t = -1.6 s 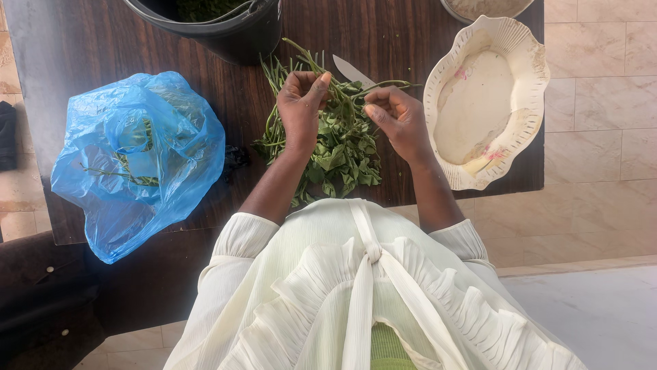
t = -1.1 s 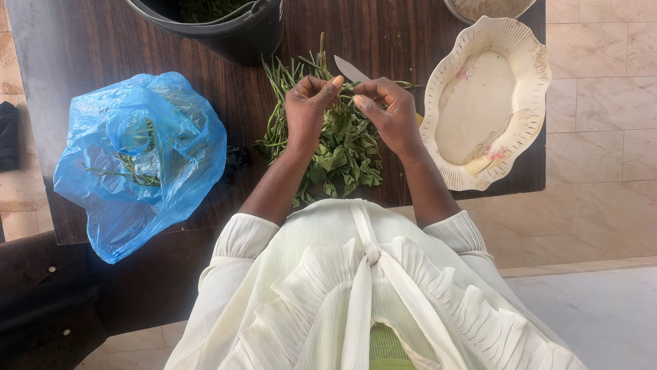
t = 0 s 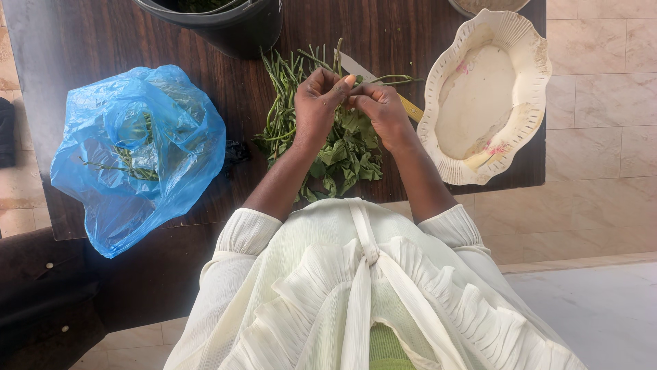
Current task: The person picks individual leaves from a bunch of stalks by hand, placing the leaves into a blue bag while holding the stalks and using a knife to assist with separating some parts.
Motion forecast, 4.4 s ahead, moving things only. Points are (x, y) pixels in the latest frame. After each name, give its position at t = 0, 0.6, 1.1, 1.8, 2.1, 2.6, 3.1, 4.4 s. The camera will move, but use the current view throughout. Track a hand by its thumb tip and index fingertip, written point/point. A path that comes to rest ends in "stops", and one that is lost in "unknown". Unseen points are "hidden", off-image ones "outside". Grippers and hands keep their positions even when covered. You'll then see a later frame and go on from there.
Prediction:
bunch of plucked green leaves: (357, 119) (371, 107) (375, 104) (372, 132) (375, 119) (400, 109) (365, 109) (376, 112)
forked leafy green stalk: (340, 72) (357, 49) (364, 49) (356, 72) (343, 82) (319, 80) (316, 74) (332, 81)
left hand: (350, 77)/(342, 87) (355, 95)/(358, 85) (332, 93)/(330, 93) (362, 87)/(351, 73) (355, 87)/(347, 99) (312, 72)/(321, 84) (308, 59)/(319, 73) (317, 70)/(320, 82)
right hand: (354, 100)/(345, 100) (382, 79)/(370, 80) (388, 77)/(378, 78) (368, 114)/(356, 116) (373, 95)/(366, 96) (411, 67)/(404, 74) (350, 108)/(347, 99) (373, 82)/(371, 79)

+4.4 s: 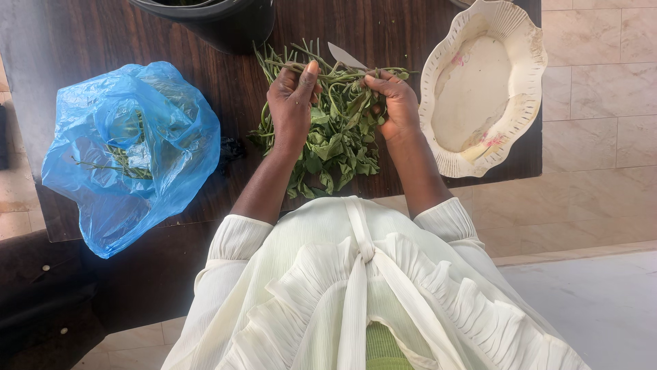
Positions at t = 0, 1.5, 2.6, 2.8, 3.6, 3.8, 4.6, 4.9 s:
bunch of plucked green leaves: (374, 107) (371, 99) (405, 112) (402, 115) (405, 111) (392, 111) (370, 114) (404, 95)
forked leafy green stalk: (328, 76) (345, 81) hidden hidden hidden hidden hidden hidden
long leafy green stalk: hidden hidden hidden hidden (304, 79) (297, 69) (316, 64) (289, 70)
left hand: (313, 65)/(316, 78) (326, 84)/(332, 96) (328, 101)/(323, 95) (322, 88)/(301, 79) (310, 88)/(305, 88) (309, 85)/(306, 83) (337, 95)/(338, 93) (307, 85)/(309, 83)
right hand: (370, 77)/(368, 73) (378, 74)/(375, 74) (405, 75)/(399, 81) (394, 87)/(394, 88) (415, 72)/(407, 78) (379, 89)/(382, 87) (355, 96)/(353, 95) (410, 68)/(410, 68)

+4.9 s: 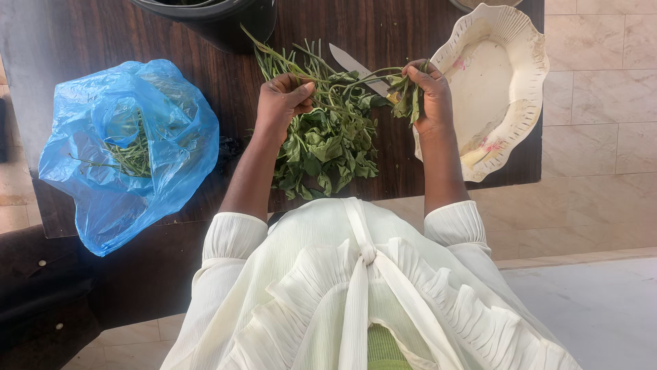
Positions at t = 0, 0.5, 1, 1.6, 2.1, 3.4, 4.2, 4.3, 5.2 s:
bunch of plucked green leaves: (407, 97) (387, 111) (367, 116) (368, 117) (377, 114) (396, 103) (392, 114) (388, 117) (372, 120)
long leafy green stalk: (292, 70) (297, 70) (336, 93) (316, 61) (315, 59) (317, 55) (322, 63) (321, 64) (336, 74)
left hand: (310, 85)/(312, 83) (309, 81)/(311, 80) (322, 85)/(329, 92) (333, 86)/(334, 92) (332, 89)/(331, 97) (342, 101)/(341, 102) (334, 79)/(335, 86) (333, 78)/(334, 84) (353, 94)/(354, 102)
right hand: (413, 70)/(413, 70) (371, 98)/(369, 91) (347, 107)/(348, 108) (354, 110)/(353, 106) (361, 96)/(357, 98) (414, 67)/(405, 79) (374, 103)/(376, 99) (368, 107)/(366, 102) (371, 99)/(369, 97)

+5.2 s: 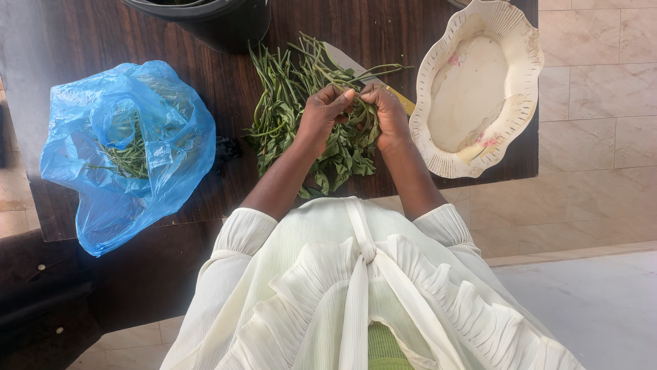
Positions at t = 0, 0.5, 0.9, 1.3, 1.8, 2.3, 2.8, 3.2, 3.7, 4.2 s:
bunch of plucked green leaves: (370, 117) (388, 114) (378, 116) (374, 115) (393, 103) (393, 108) (381, 113) (383, 118) (410, 116) (398, 118)
long leafy green stalk: (333, 72) (304, 73) (301, 72) (305, 72) hidden hidden hidden hidden hidden hidden
left hand: (350, 91)/(351, 100) (326, 76)/(324, 87) (331, 78)/(332, 84) (340, 85)/(339, 88) (362, 120)/(353, 127) (359, 98)/(356, 96) (371, 115)/(366, 111) (366, 119)/(363, 118) (371, 115)/(366, 119) (374, 129)/(378, 119)
right hand: (368, 96)/(367, 95) (385, 92)/(385, 92) (360, 102)/(361, 97) (364, 94)/(362, 93) (403, 72)/(396, 79) (401, 76)/(393, 83) (384, 85)/(382, 89) (388, 87)/(386, 90) (423, 85)/(413, 93) (400, 85)/(395, 91)

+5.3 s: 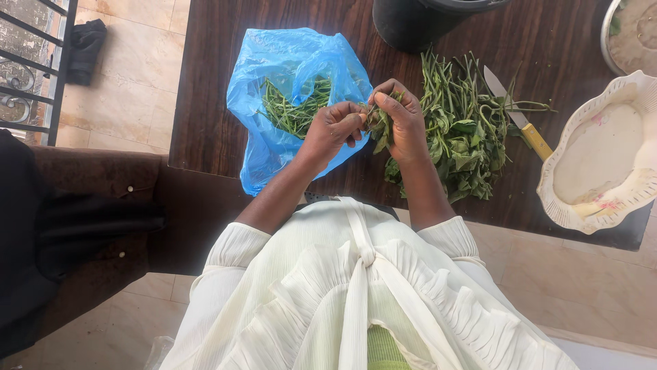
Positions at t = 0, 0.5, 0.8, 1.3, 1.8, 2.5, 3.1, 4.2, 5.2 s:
bunch of plucked green leaves: (380, 121) (354, 95) (347, 89) (348, 89) (348, 93) (344, 97) (349, 89) (456, 115) (464, 104)
left hand: (362, 116)/(366, 121) (310, 105)/(306, 101) (323, 94)/(320, 83) (344, 112)/(335, 98) (327, 97)/(329, 97) (322, 97)/(327, 89) (316, 96)/(320, 96) (406, 102)/(405, 94) (463, 85)/(461, 76)
right hand: (382, 96)/(379, 99) (358, 62)/(355, 68) (350, 57)/(348, 62) (344, 59)/(344, 63) (344, 65)/(342, 68) (336, 74)/(333, 77) (350, 53)/(346, 59) (463, 86)/(457, 95) (457, 109)/(455, 104)

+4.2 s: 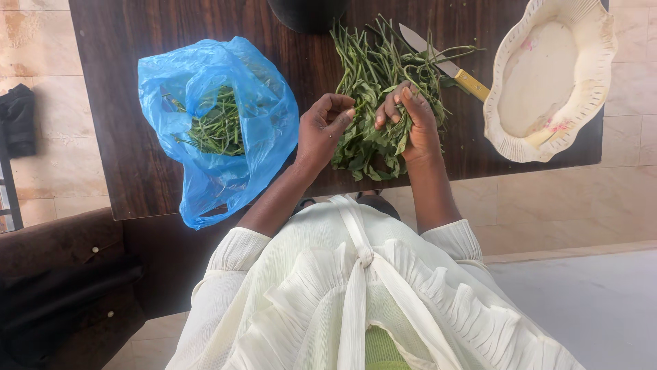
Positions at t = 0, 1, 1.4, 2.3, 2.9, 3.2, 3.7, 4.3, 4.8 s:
bunch of plucked green leaves: (400, 123) (420, 102) (431, 86) (458, 98) (456, 105) (478, 96) (413, 79) (409, 80) (475, 83)
thin green stalk: hidden hidden (457, 43) (524, 1) (525, 7) (527, 18) (532, 8) stops
broad-leaved green stalk: hidden hidden hidden hidden hidden hidden hidden (405, 72) (446, 50)
left hand: (352, 112)/(351, 104) (413, 86)/(412, 76) (422, 80)/(420, 72) (436, 59)/(432, 57) (433, 54)/(427, 45) (415, 62)/(410, 57) (394, 66)/(390, 60) (404, 72)/(401, 66) (437, 47)/(438, 51)
right hand: (403, 93)/(400, 102) (414, 108)/(412, 102) (423, 90)/(426, 87) (444, 92)/(440, 84) (448, 87)/(444, 85) (478, 61)/(478, 53) (405, 83)/(408, 71) (402, 85)/(407, 76) (461, 65)/(456, 60)

